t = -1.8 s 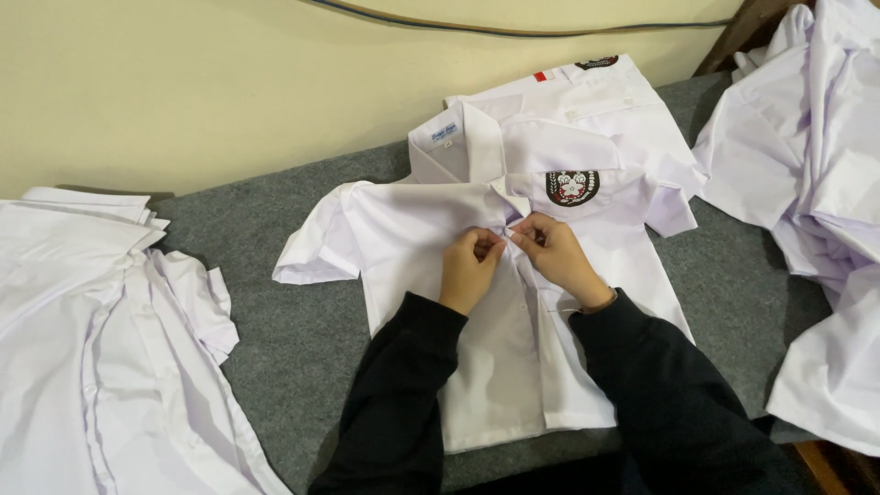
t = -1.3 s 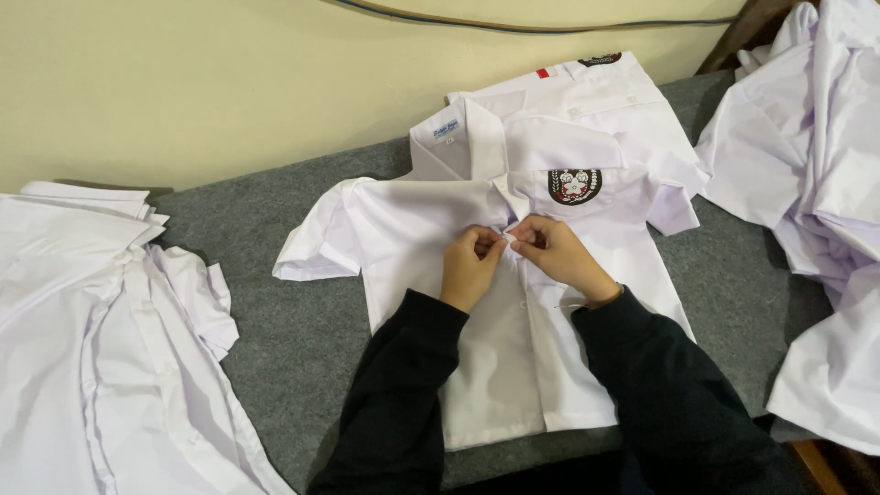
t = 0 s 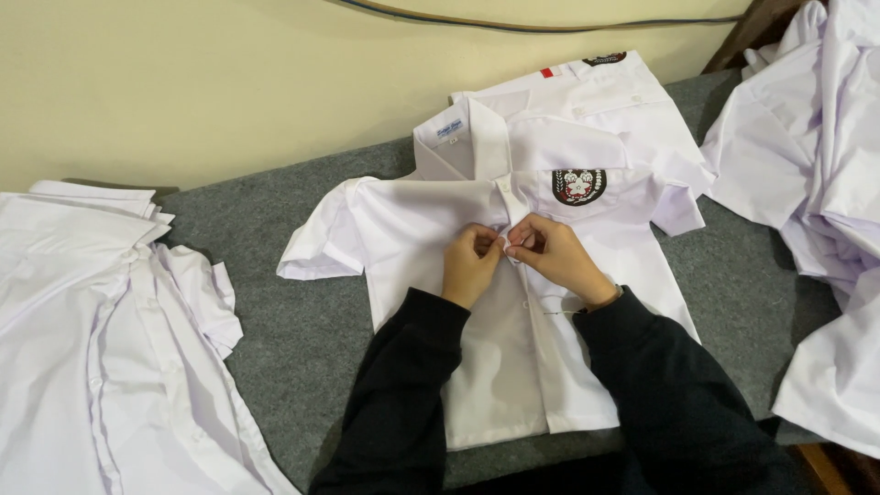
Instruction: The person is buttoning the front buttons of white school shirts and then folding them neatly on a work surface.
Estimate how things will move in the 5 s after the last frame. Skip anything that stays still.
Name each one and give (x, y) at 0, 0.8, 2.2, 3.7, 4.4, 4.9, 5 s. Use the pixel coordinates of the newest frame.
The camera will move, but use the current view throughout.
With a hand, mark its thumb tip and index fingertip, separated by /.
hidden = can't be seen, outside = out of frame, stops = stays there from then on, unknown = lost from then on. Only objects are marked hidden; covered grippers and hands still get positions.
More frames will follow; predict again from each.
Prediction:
left hand: (502, 238)/(497, 237) (503, 243)/(506, 238) (510, 249)/(485, 232) (508, 251)/(479, 237) (511, 255)/(483, 243) (510, 250)/(490, 240) (510, 251)/(495, 241)
right hand: (511, 256)/(510, 242) (510, 255)/(514, 240) (511, 239)/(512, 231) stops

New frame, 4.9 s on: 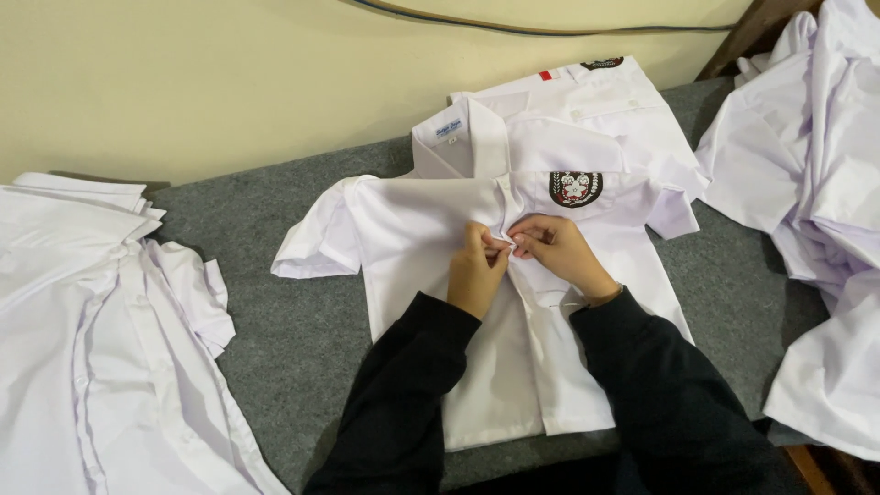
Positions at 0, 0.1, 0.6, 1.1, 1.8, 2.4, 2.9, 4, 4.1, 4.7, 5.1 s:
left hand: (508, 251)/(489, 240) (508, 252)/(493, 242) (506, 251)/(493, 236) (505, 251)/(496, 240) (502, 250)/(489, 233) (502, 250)/(492, 240) (508, 251)/(494, 237) (501, 250)/(503, 240) (501, 249)/(502, 242) (509, 247)/(508, 253) (505, 248)/(496, 251)
right hand: (516, 238)/(510, 233) (513, 239)/(509, 232) (516, 238)/(509, 232) (512, 238)/(509, 235) (513, 241)/(508, 237) (509, 238)/(506, 239) (506, 239)/(504, 240) (504, 251)/(505, 238) (504, 251)/(506, 238) (510, 238)/(509, 235) (508, 248)/(501, 235)

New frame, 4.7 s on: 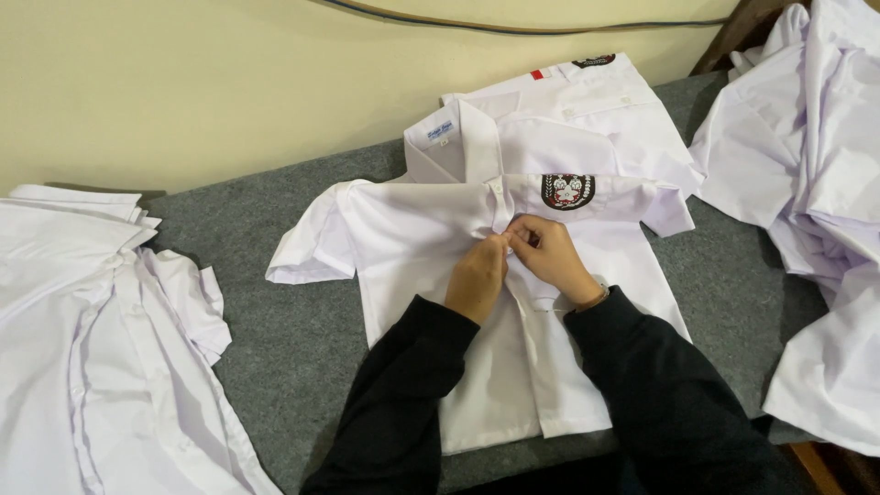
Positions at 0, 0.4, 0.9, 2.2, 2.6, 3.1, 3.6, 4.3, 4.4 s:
left hand: (504, 249)/(503, 255) (500, 249)/(491, 253) (500, 249)/(486, 246) (498, 246)/(471, 232) (495, 250)/(471, 239) (490, 247)/(466, 241) (492, 246)/(473, 242) (495, 245)/(494, 245) (495, 242)/(494, 245)
right hand: (506, 240)/(504, 237) (502, 250)/(495, 236) (503, 253)/(496, 238) (504, 256)/(503, 235) (501, 259)/(496, 239) (502, 253)/(499, 240) (501, 248)/(504, 247) (510, 247)/(509, 248) (509, 246)/(508, 248)

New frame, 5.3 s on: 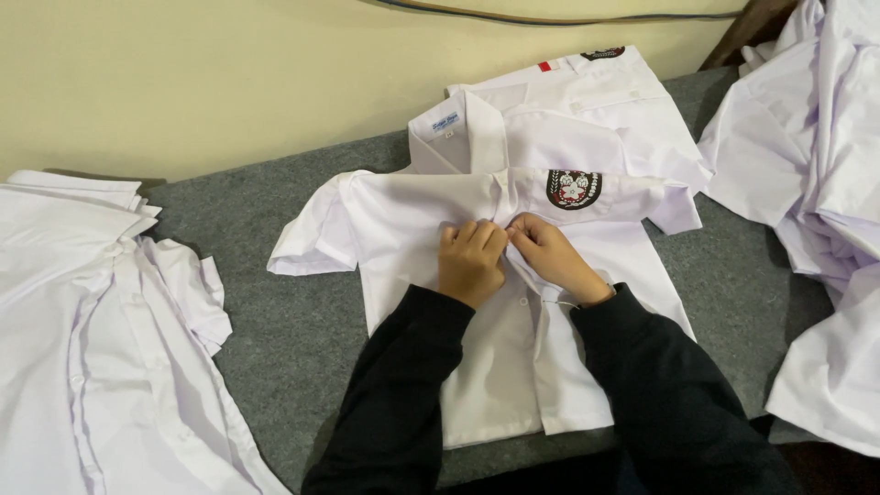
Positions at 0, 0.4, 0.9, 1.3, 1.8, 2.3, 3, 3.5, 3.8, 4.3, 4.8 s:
left hand: (498, 234)/(500, 249) (503, 236)/(504, 237) (505, 242)/(503, 242) (511, 237)/(510, 240) (508, 232)/(506, 234) (499, 227)/(498, 233) (491, 233)/(493, 239) (496, 235)/(494, 239) (496, 235)/(498, 240) (499, 234)/(497, 238) (488, 232)/(492, 227)
right hand: (508, 231)/(512, 241) (512, 229)/(510, 237) (511, 235)/(508, 240) (513, 234)/(510, 242) (514, 226)/(508, 224) (508, 237)/(500, 230) (505, 244)/(501, 234) (503, 246)/(504, 237) (505, 247)/(508, 235) (507, 242)/(503, 232) (518, 291)/(502, 236)

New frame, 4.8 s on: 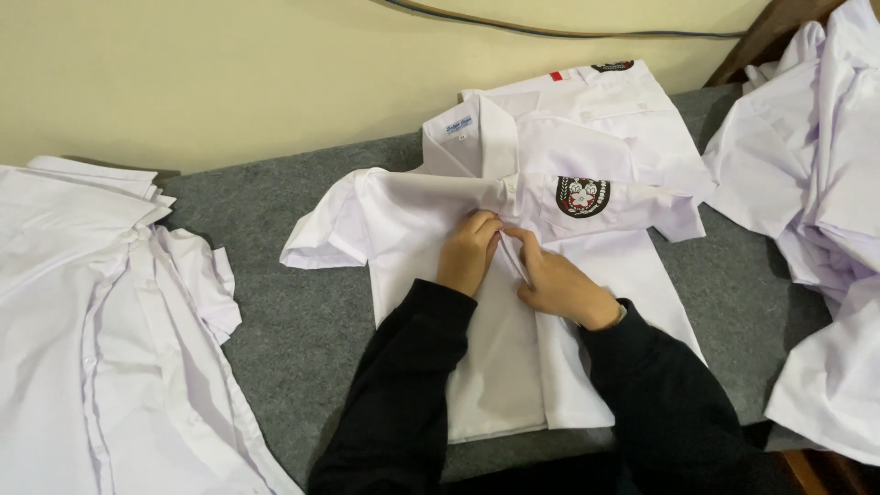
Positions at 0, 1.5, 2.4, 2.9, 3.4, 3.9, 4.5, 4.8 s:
white school shirt with pocket badge: (513, 269) (512, 283) (519, 293) (524, 295) (526, 296) (518, 291) stops
left hand: (498, 233)/(501, 227) (497, 241)/(510, 226) (518, 264)/(514, 231) (527, 274)/(531, 256) (529, 287)/(525, 241) (528, 286)/(514, 242) (535, 298)/(513, 239) (548, 307)/(519, 242)
right hand: (526, 290)/(512, 236) (544, 432)/(532, 431) (569, 482)/(554, 464) (575, 460)/(574, 445) (568, 454)/(568, 455) (717, 414)/(722, 417) (732, 422)/(764, 408) (595, 365)/(603, 355)

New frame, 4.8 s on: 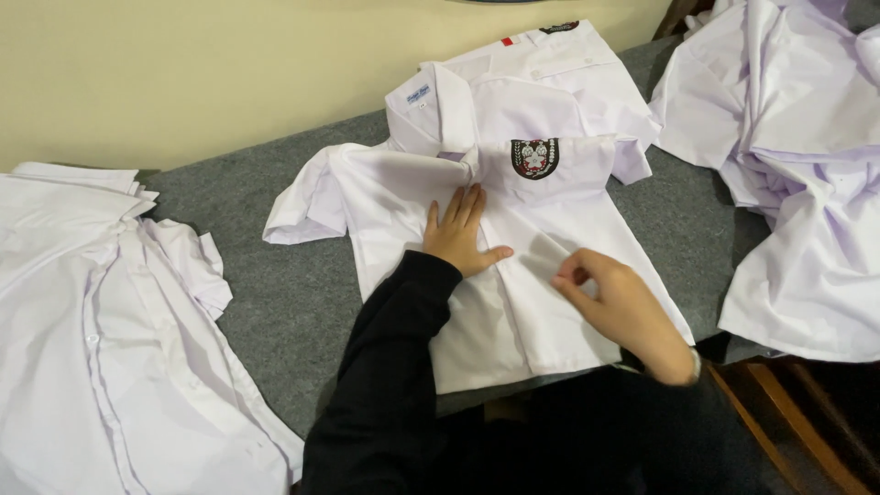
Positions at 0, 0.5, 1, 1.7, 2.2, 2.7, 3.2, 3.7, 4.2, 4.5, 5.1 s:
white school shirt with pocket badge: (484, 238) (483, 233) (482, 226) (483, 221) (479, 218) stops
left hand: (513, 248)/(483, 194) (501, 244)/(482, 186) (491, 247)/(487, 246) (483, 227)/(478, 223) (468, 185)/(460, 187) (488, 212)/(484, 208) (492, 220)/(494, 213) (490, 219)/(489, 210) (489, 218)/(485, 209) (491, 219)/(484, 210) (489, 219)/(478, 212)
right hand: (551, 283)/(559, 276) (485, 281)/(511, 269) (516, 249)/(523, 252) (521, 209)/(530, 211) (509, 172)/(515, 179) (508, 213)/(502, 207) (505, 218)/(500, 217) (502, 215)/(496, 213) (504, 218)/(496, 216) (503, 218)/(495, 217) (497, 218)/(487, 214)

